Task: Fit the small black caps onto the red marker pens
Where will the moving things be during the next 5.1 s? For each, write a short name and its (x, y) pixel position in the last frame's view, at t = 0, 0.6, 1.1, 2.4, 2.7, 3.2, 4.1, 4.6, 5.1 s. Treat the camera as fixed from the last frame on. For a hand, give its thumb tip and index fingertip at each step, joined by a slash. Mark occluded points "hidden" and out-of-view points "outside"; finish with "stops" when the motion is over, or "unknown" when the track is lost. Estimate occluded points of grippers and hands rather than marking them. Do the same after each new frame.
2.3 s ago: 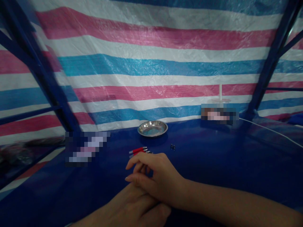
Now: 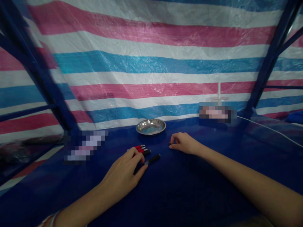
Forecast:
black pen: (152, 160) (151, 161) (152, 153) stops
small pen tip cap: (169, 144) (164, 144) (162, 146) (162, 146) (162, 147) hidden hidden hidden hidden
left hand: (145, 165)/(144, 164) (144, 164)/(146, 165) (145, 159)/(146, 161) stops
right hand: (170, 147)/(172, 146) (165, 145)/(165, 144) (160, 149)/(161, 146) (159, 152)/(159, 147) (160, 152)/(159, 149) (159, 148)/(161, 152) (159, 146)/(162, 151) stops

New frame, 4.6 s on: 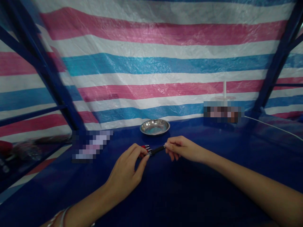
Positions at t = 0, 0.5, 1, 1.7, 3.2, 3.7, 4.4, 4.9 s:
black pen: (156, 151) (156, 152) (157, 152) (157, 152) (136, 142) (134, 146) (138, 145) (138, 145)
smartphone playing a video: (223, 113) (223, 113) (223, 113) (223, 113) (223, 113) (219, 112) (231, 113) (230, 114)
left hand: (149, 156)/(150, 158) (149, 157)/(151, 159) (148, 156)/(151, 158) (148, 157)/(150, 159) (130, 142)/(129, 143) (126, 149)/(127, 149) (126, 150)/(129, 151) (127, 149)/(132, 149)
right hand: (164, 147)/(167, 152) (164, 148)/(168, 153) (164, 149)/(169, 153) (165, 149)/(169, 154) (166, 145)/(166, 145) (215, 105)/(219, 104) (227, 112)/(242, 107) (227, 112)/(239, 110)

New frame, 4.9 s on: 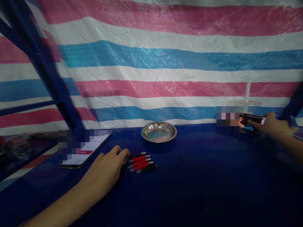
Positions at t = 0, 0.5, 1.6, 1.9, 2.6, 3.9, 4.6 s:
smartphone playing a video: (254, 123) (250, 122) (247, 121) (248, 122) (249, 123) (251, 122) (248, 121)
left hand: (123, 159)/(129, 158) (116, 160)/(130, 157) (119, 162)/(131, 156) (120, 161)/(128, 158) (122, 164)/(132, 161) (123, 164)/(133, 161) (124, 163)/(134, 160)
right hand: (249, 120)/(265, 119) (244, 121)/(267, 117) (244, 123)/(266, 117) (247, 123)/(266, 118) (262, 128)/(273, 116) (251, 126)/(260, 115) (243, 120)/(260, 118)

